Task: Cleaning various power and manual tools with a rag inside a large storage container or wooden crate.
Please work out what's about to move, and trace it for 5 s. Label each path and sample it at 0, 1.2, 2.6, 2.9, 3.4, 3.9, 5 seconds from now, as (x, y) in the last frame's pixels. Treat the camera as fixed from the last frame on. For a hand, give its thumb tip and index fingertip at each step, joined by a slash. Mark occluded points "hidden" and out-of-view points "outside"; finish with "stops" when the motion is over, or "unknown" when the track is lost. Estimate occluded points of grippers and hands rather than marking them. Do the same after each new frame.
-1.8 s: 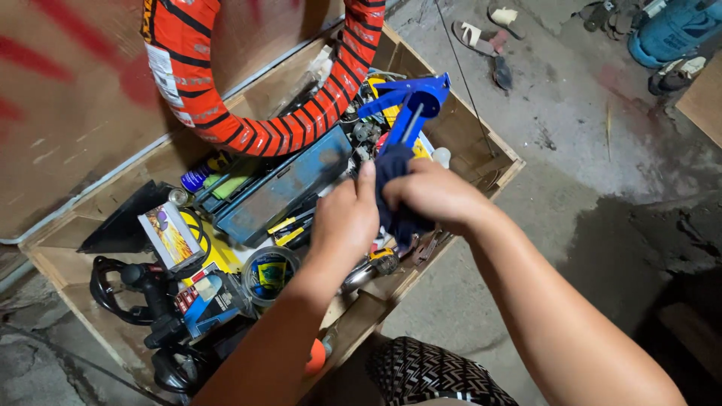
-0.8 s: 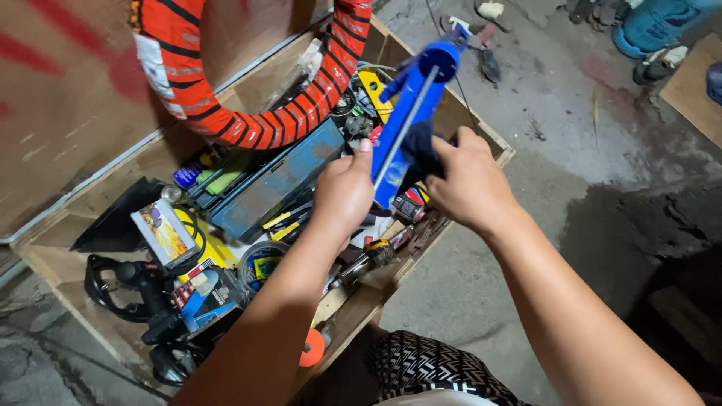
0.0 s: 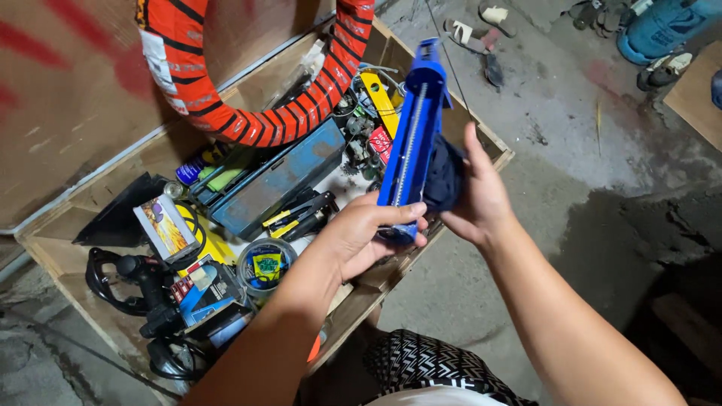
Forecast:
blue caulking gun: (415, 133) (382, 168) (383, 188) (364, 177) (354, 172) (366, 168) (368, 146)
dark navy rag: (444, 176) (393, 128) (459, 176) (483, 163) (435, 156) (464, 159) (453, 156)
left hand: (416, 210)/(417, 205) (396, 243)/(382, 227) (349, 262)/(348, 236) (324, 257)/(322, 233) (304, 250)/(301, 222) (327, 255)/(322, 226) (348, 231)/(333, 203)
right hand: (468, 132)/(422, 145) (380, 144)/(386, 150) (470, 137)/(467, 155) (501, 127)/(487, 141) (415, 149)/(417, 135) (463, 122)/(455, 133) (464, 116)/(449, 120)

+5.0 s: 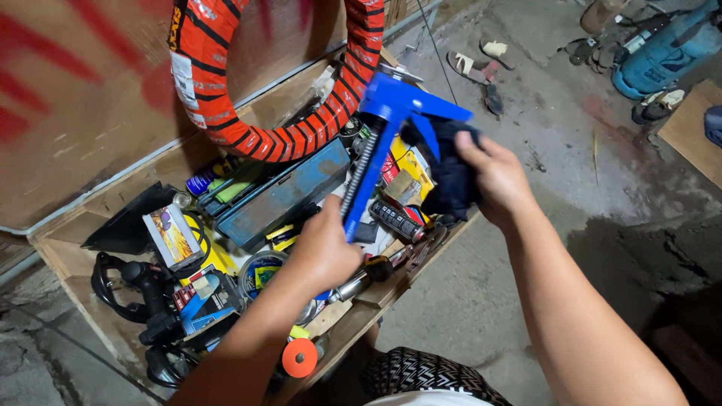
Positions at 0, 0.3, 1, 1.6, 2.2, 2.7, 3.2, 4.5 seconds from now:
blue caulking gun: (371, 160) (370, 167) (388, 163) (364, 109) (396, 110) (378, 132) (372, 163) (375, 219)
dark navy rag: (451, 171) (438, 172) (399, 125) (413, 215) (423, 229) (439, 153) (428, 119) (418, 172)
left hand: (350, 240)/(337, 212) (362, 247)/(344, 215) (359, 148)/(409, 208) (365, 118)/(416, 143) (392, 101)/(397, 121) (394, 159)/(387, 158) (381, 206)/(381, 197) (369, 265)/(361, 256)
right hand: (461, 134)/(448, 138) (420, 143)/(423, 143) (394, 142)/(388, 135) (412, 179)/(411, 191) (380, 215)/(399, 193) (455, 119)/(440, 115) (432, 144)/(432, 126) (404, 118)/(400, 125)

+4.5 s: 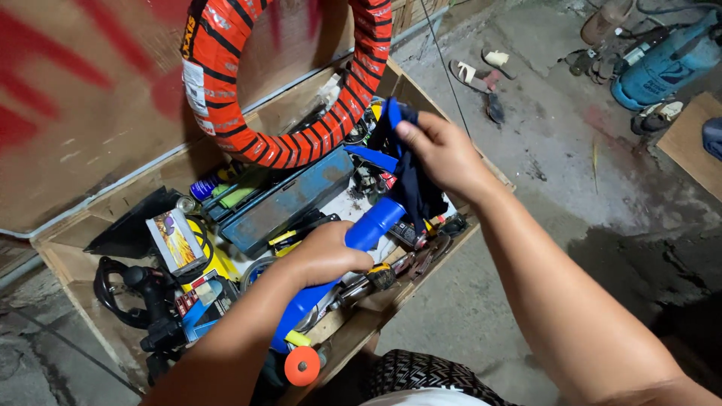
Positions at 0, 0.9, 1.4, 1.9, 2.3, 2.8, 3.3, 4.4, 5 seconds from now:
blue caulking gun: (372, 223) (359, 222) (349, 207) (347, 196) (341, 197) (332, 193) (318, 187) (327, 199) (321, 211)
dark navy rag: (413, 178) (410, 166) (408, 174) (413, 175) (434, 217) (406, 226) (391, 225) (445, 160) (474, 181)
left hand: (366, 267)/(359, 259) (354, 256)/(345, 236) (332, 243)/(324, 217) (331, 233)/(320, 206) (325, 233)/(314, 204) (307, 223)/(302, 197) (309, 223)/(290, 195) (305, 222)/(302, 203) (302, 240)/(300, 218)
right hand: (400, 127)/(396, 134) (386, 165)/(399, 165) (386, 180)/(405, 165) (407, 172)/(416, 156) (415, 194)/(407, 163) (397, 212)/(380, 187) (397, 208)/(387, 182) (436, 182)/(413, 166) (486, 158)/(476, 149)

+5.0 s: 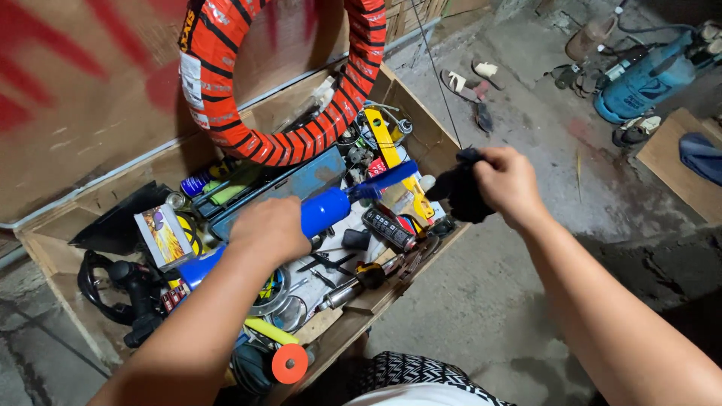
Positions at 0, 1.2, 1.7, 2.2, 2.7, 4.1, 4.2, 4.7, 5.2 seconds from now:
blue caulking gun: (316, 214) (359, 236) (387, 224) (301, 204) (303, 187) (320, 214) (317, 214) (307, 214) (299, 207)
dark navy rag: (465, 188) (423, 187) (421, 173) (438, 178) (459, 199) (467, 216) (486, 205) (463, 197) (475, 256)
left hand: (296, 243)/(294, 222) (349, 271)/(347, 245) (405, 256)/(378, 230) (323, 216)/(334, 193) (335, 211)/(336, 204) (341, 218)/(356, 203) (339, 219)/(353, 207) (331, 221)/(342, 210) (330, 209)/(340, 198)
right hand: (476, 166)/(467, 157) (440, 136)/(422, 146) (443, 119)/(429, 136) (431, 186)/(434, 153) (436, 237)/(408, 231) (455, 228)/(413, 216) (449, 226)/(411, 221) (460, 212)/(419, 203) (438, 250)/(410, 208)

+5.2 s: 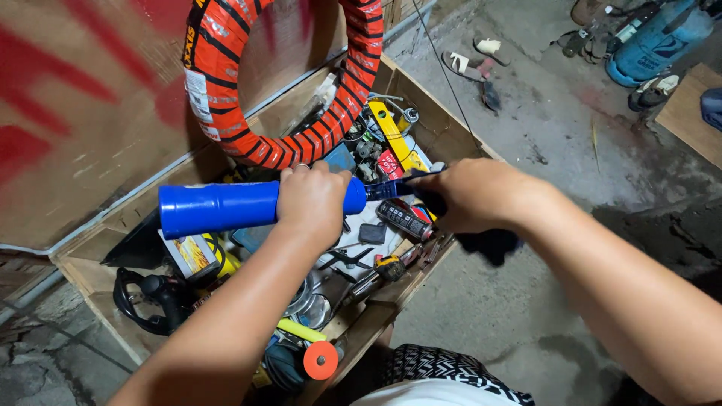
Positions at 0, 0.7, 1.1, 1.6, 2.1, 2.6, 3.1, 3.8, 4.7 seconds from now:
blue caulking gun: (300, 202) (335, 188) (326, 179) (323, 200) (344, 180) (338, 187) (363, 180) (361, 176) (346, 171)
dark navy rag: (479, 235) (399, 250) (399, 236) (439, 152) (380, 144) (383, 150) (402, 174) (405, 153) (376, 116)
left hand: (331, 201)/(340, 189) (342, 209)/(322, 178) (328, 199)/(312, 173) (351, 188)/(338, 157) (367, 192)/(364, 170) (369, 217)/(359, 215) (376, 205)/(369, 167) (346, 135)/(360, 140) (338, 153)/(349, 147)
right hand: (441, 232)/(410, 192) (376, 226)/(386, 175) (374, 219)/(356, 182) (479, 109)/(457, 116) (372, 131)/(387, 122) (374, 135)/(385, 124) (405, 121)/(391, 134) (424, 116)/(402, 120) (387, 85)/(380, 83)

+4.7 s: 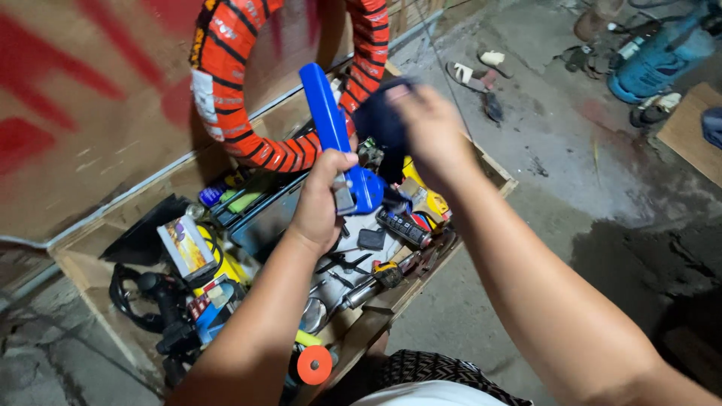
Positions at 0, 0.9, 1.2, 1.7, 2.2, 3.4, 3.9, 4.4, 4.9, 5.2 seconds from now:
blue caulking gun: (352, 175) (317, 165) (339, 167) (363, 185) (366, 184) (383, 180) (394, 184) (355, 199) (339, 255) (335, 270)
dark navy rag: (384, 122) (450, 155) (427, 130) (418, 186) (426, 214) (441, 200) (371, 198) (420, 227) (418, 267) (436, 261)
left hand: (345, 156)/(356, 152) (262, 142)/(306, 144) (320, 153)/(347, 158) (343, 167)/(368, 180) (351, 168)/(375, 180) (374, 179)/(354, 163) (380, 180)/(352, 165) (331, 201)/(314, 191) (312, 259)/(303, 248) (312, 274)/(301, 270)
right hand: (395, 92)/(388, 90) (481, 126)/(469, 120) (467, 109)/(445, 88) (415, 167)/(409, 165) (407, 172)/(386, 174) (426, 158)/(434, 180) (376, 189)/(379, 163) (438, 179)/(444, 181) (430, 234)/(431, 231) (446, 240)/(440, 239)

